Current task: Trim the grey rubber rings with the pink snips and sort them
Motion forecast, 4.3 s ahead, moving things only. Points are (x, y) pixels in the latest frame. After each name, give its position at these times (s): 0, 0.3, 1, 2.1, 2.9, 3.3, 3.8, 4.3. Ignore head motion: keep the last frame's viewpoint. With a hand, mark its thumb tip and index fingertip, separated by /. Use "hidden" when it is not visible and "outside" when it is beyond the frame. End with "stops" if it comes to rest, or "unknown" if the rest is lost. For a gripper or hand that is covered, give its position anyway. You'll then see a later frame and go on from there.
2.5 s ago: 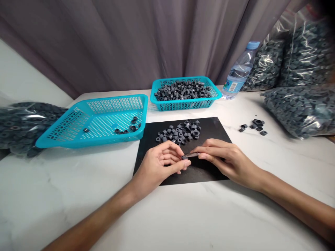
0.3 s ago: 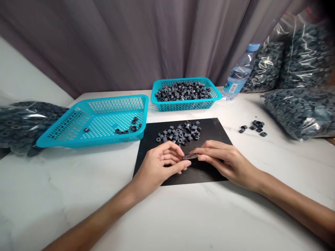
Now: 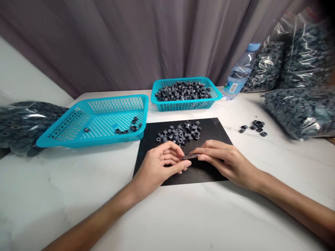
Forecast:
pink snips: (194, 156) (194, 153) (193, 156) (194, 156) (198, 143) (192, 150) (190, 151) (189, 152)
grey rubber ring: (184, 158) (185, 158) (184, 159) (184, 158) (185, 157) (178, 150) (141, 121) hidden
left hand: (192, 164)/(182, 158) (192, 166)/(182, 158) (192, 163)/(182, 158) (192, 164)/(182, 159) (190, 163)/(181, 158) (180, 155)/(179, 152) (141, 126)/(141, 123) (122, 120)/(127, 111)
right hand: (202, 159)/(191, 156) (203, 156)/(193, 154) (202, 159)/(192, 156) (202, 159)/(191, 156) (207, 146)/(197, 143) (202, 153)/(192, 147) (198, 154)/(189, 147) (197, 153)/(188, 146)

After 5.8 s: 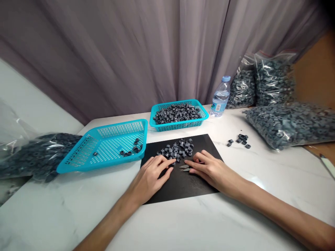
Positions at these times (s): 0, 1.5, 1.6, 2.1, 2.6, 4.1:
grey rubber ring: (173, 165) (176, 169) (178, 168) (178, 168) (182, 170) (185, 172)
left hand: (170, 168)/(176, 161) (175, 174)/(178, 166) (177, 176)/(180, 165) (179, 170)/(176, 166) (180, 174)/(181, 172) (184, 176)/(186, 172)
right hand: (192, 170)/(184, 162) (194, 171)/(187, 162) (194, 171)/(188, 162) (188, 178)/(181, 168) (190, 180)/(182, 177) (190, 170)/(193, 183)

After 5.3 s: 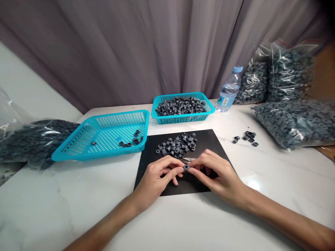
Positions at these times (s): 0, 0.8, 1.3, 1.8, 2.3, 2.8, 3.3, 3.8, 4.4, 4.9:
grey rubber ring: (186, 167) (187, 170) (186, 169) (185, 171) (188, 168) (190, 174) (188, 173) (188, 173) (178, 164) (139, 136)
left hand: (183, 168)/(185, 170) (188, 170)/(190, 171) (186, 166)/(188, 173) (186, 165)/(183, 174) (187, 172)/(188, 168) (189, 171)/(187, 178) (188, 172)/(186, 177) (189, 176)/(188, 175) (177, 167)/(178, 169) (138, 138)/(137, 139)
right hand: (192, 172)/(189, 169) (194, 171)/(193, 177) (193, 170)/(192, 175) (192, 175)/(184, 170) (194, 167)/(194, 173) (193, 170)/(195, 177) (190, 176)/(192, 177) (189, 177)/(192, 176) (188, 177)/(193, 177) (188, 172)/(186, 166)

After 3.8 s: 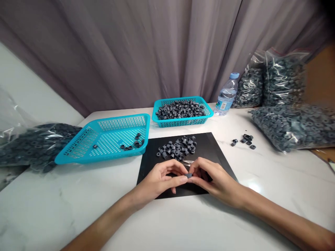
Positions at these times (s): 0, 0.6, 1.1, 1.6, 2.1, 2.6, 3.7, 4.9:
grey rubber ring: (189, 176) (179, 167) (141, 139) hidden hidden hidden hidden hidden
grey rubber ring: hidden hidden hidden (183, 160) (188, 166) hidden (189, 167) (188, 170)
left hand: (189, 178)/(189, 177) (178, 169)/(178, 171) (140, 141)/(139, 142) (141, 142)/(141, 143) (141, 143)/(140, 145) (146, 143)/(143, 145) (167, 159)/(167, 160) (184, 175)/(187, 170)
right hand: (190, 179)/(193, 178) (189, 179)/(193, 179) (189, 174)/(186, 168) (188, 174)/(183, 163) (190, 172)/(189, 170) (192, 171)/(193, 172) (192, 169)/(190, 168) (190, 171)/(189, 173)

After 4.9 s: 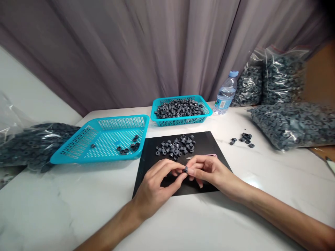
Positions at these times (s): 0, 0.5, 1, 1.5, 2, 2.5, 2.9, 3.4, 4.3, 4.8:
grey rubber ring: (186, 169) (185, 167) (185, 168) (184, 169) (184, 170) (185, 166) (185, 160) (183, 162) (183, 166) (178, 163)
left hand: (182, 174)/(185, 170) (181, 167)/(183, 173) (180, 164)/(181, 171) (183, 174)/(184, 172) (184, 168)/(183, 168) (184, 167)/(183, 167) (181, 167)/(181, 162) (181, 166)/(182, 163) (185, 170)/(184, 167) (182, 167)/(180, 162)
right hand: (189, 171)/(187, 173) (187, 166)/(186, 171) (186, 165)/(187, 172) (186, 168)/(186, 172) (187, 167)/(185, 172) (187, 169)/(186, 163) (190, 164)/(187, 162) (188, 162)/(187, 164) (186, 164)/(188, 171) (188, 170)/(177, 164)

